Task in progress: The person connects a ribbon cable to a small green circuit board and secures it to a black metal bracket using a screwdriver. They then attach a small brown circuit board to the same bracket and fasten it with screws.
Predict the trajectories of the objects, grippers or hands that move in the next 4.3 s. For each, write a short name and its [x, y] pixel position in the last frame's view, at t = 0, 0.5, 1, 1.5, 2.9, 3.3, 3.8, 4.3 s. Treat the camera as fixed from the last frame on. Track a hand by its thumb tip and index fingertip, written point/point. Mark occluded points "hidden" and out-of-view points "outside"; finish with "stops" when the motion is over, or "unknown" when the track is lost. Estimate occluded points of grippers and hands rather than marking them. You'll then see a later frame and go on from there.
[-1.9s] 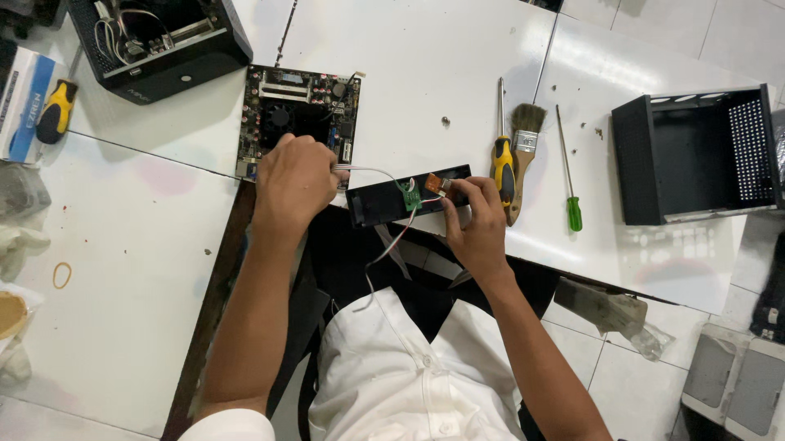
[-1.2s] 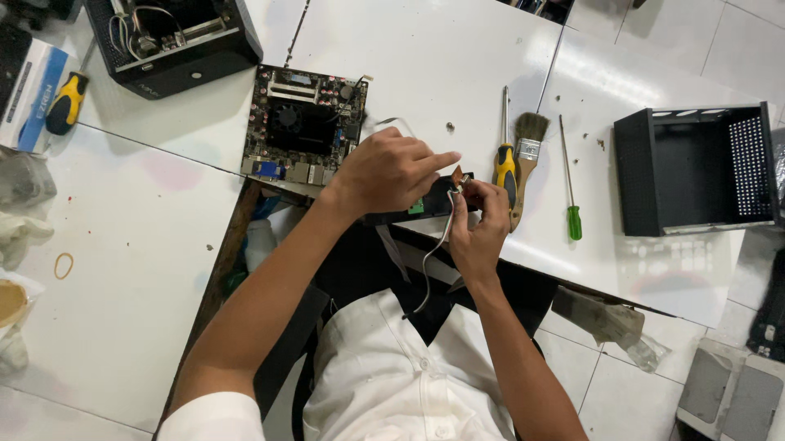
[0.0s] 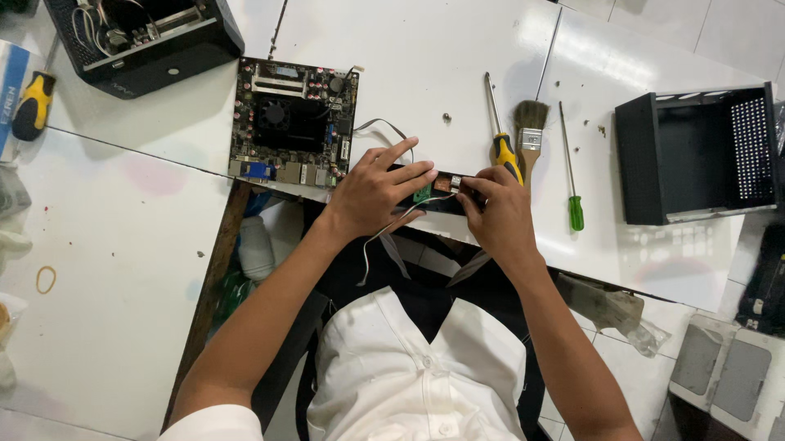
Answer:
yellow and black screwdriver: [502, 145] [502, 145] [502, 145] [502, 145] [502, 147] [501, 145] [502, 150] [529, 162]
white ribbon cable: [380, 232] [385, 232] [391, 242] [401, 241] stops
left hand: [425, 213]/[433, 176] [425, 212]/[435, 177] [431, 211]/[433, 178] [427, 212]/[437, 183] [440, 116]/[448, 110] [445, 124]/[450, 116] [442, 124]/[447, 122] [443, 109]/[447, 106]
right hand: [460, 196]/[462, 181] [461, 189]/[462, 181] [452, 189]/[461, 183] [492, 178]/[494, 169] [497, 181]/[517, 156] [496, 180]/[519, 153] [508, 179]/[522, 156] [569, 179]/[557, 168]

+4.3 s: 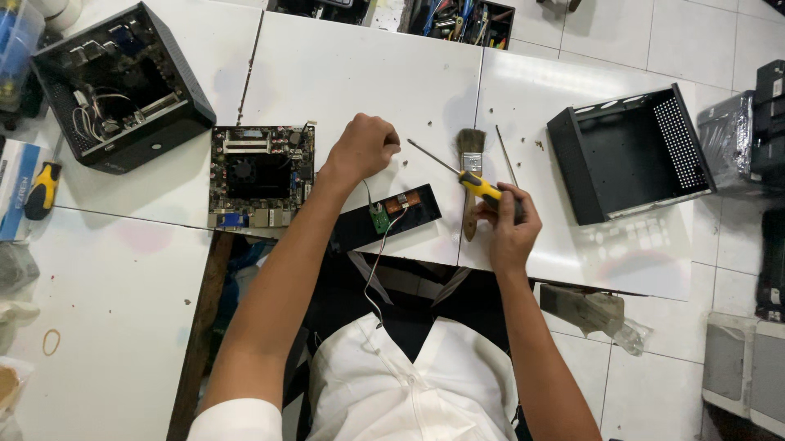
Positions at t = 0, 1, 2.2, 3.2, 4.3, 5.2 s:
yellow and black screwdriver: [473, 183] [525, 219] [518, 220] [519, 213] [487, 210] [493, 202]
small screw: hidden [419, 180] [418, 172] [412, 179] [396, 167] [412, 146]
left hand: [393, 147]/[396, 144] [415, 181]/[420, 174] [409, 176]/[416, 172] [405, 182]/[408, 178] [394, 173]/[400, 159] [398, 160]/[402, 130]
right hand: [507, 193]/[498, 185] [579, 232]/[567, 221] [562, 243]/[565, 227] [575, 211]/[556, 217] [534, 219]/[507, 208] [540, 219]/[521, 203]

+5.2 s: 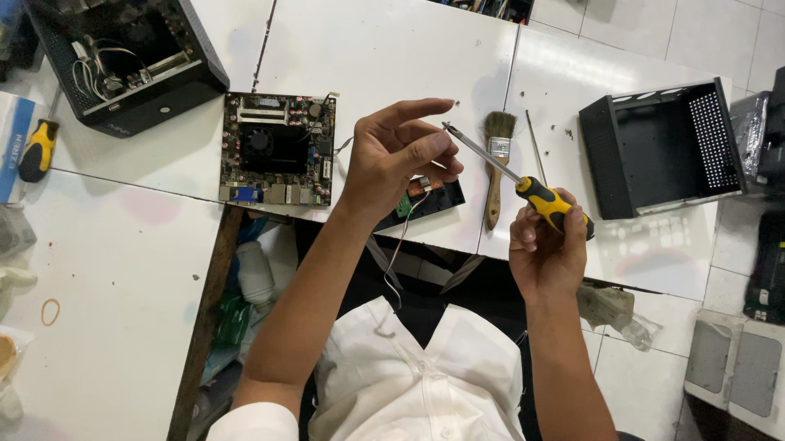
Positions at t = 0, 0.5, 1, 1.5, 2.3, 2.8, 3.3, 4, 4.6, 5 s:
yellow and black screwdriver: [530, 190] [556, 192] [508, 189] [498, 190] [486, 188] [464, 183] [457, 174] [462, 178] [451, 175] [453, 172]
small screw: [445, 125] [461, 168] [432, 190] [434, 188] [429, 188] [427, 188] [425, 188] stops
left hand: [446, 140]/[450, 106] [432, 223]/[434, 182] [424, 216]/[426, 189] [426, 207]/[427, 187] [421, 200]/[427, 189] stops
right hand: [579, 211]/[557, 193] [596, 191]/[588, 195] [519, 180]/[526, 182] [501, 184]/[515, 183] [484, 186]/[502, 181] [446, 190]/[463, 179] [423, 180]/[461, 166] [454, 171]/[474, 166] [444, 156]/[469, 162] [454, 180]/[449, 149]

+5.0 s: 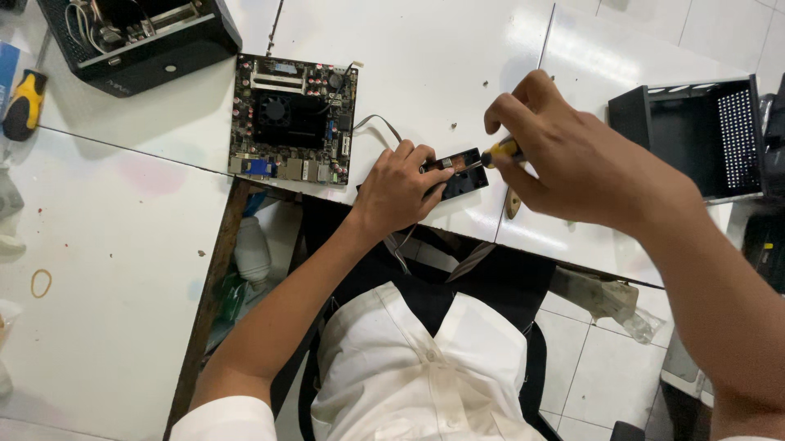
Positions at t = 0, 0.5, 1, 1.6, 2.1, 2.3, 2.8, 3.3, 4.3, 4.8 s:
left hand: [444, 183]/[449, 172] [443, 183]/[447, 172] [443, 185]/[449, 171] [444, 182]/[451, 171] [444, 182]/[448, 174] [442, 183]/[448, 173] [442, 185]/[448, 174] [444, 183]/[450, 172] [445, 181]/[449, 172] [452, 179]/[441, 156]
right hand: [496, 163]/[492, 129] [490, 129]/[507, 134] [507, 169]/[487, 154] [509, 168]/[491, 134] [495, 149]/[514, 136] [491, 149]/[498, 128] [498, 159]/[501, 134] [508, 186]/[503, 150] [493, 149]/[510, 143] [510, 184]/[505, 161]

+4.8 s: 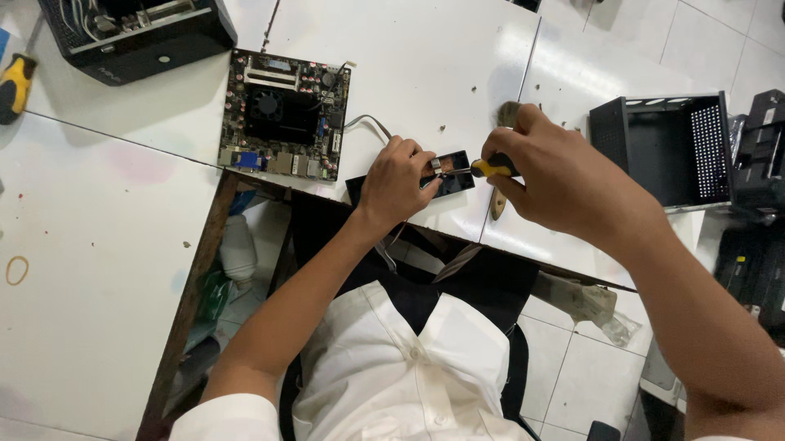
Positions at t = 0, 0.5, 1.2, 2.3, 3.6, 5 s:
yellow and black screwdriver: [485, 168] [485, 165] [473, 160] [475, 163] [510, 154] [509, 215]
small screw: [442, 127] [442, 127] [442, 127] [442, 127] [442, 127] [437, 150]
left hand: [440, 180]/[430, 157] [439, 178]/[431, 159] [440, 177]/[430, 161] [440, 179]/[432, 158] [446, 126]/[447, 106] [432, 147]/[432, 135]
right hand: [494, 182]/[490, 160] [478, 169]/[500, 164] [481, 165]/[481, 163] [492, 170]/[492, 164] [505, 175]/[528, 153] [527, 230]/[534, 213]

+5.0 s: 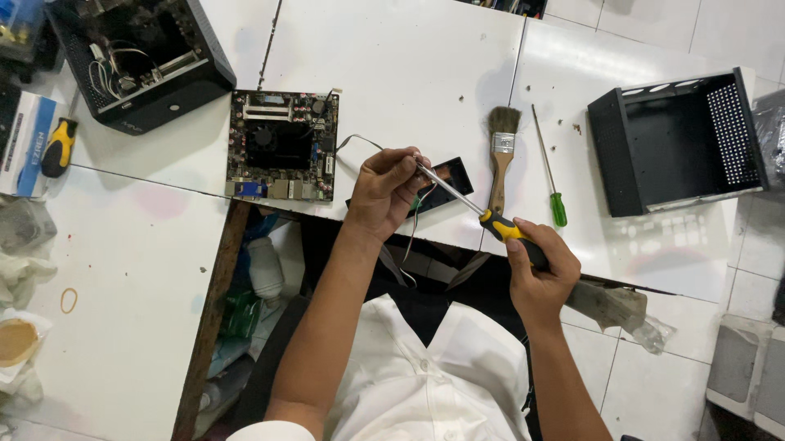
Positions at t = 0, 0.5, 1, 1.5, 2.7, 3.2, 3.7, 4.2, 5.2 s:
yellow and black screwdriver: [493, 222] [489, 220] [492, 218] [500, 220] [483, 237] [473, 241] [494, 230] [513, 200] [473, 181]
small screw: [418, 164] [425, 162] [431, 157] [437, 156] [426, 163] [424, 164] [429, 155] [435, 180] [412, 191]
left hand: [413, 162]/[412, 150] [418, 159]/[415, 150] [427, 152]/[422, 140] [430, 153]/[433, 143] [421, 159]/[426, 155] [419, 160]/[426, 155] [432, 177]/[423, 160] [409, 208]/[411, 180] [413, 208]/[414, 187]
right hand: [511, 236]/[518, 219] [508, 235]/[507, 222] [514, 231]/[510, 219] [517, 236]/[522, 221] [482, 264]/[508, 248] [470, 268]/[491, 252] [496, 255]/[524, 240] [522, 201]/[540, 194] [467, 172]/[484, 169]

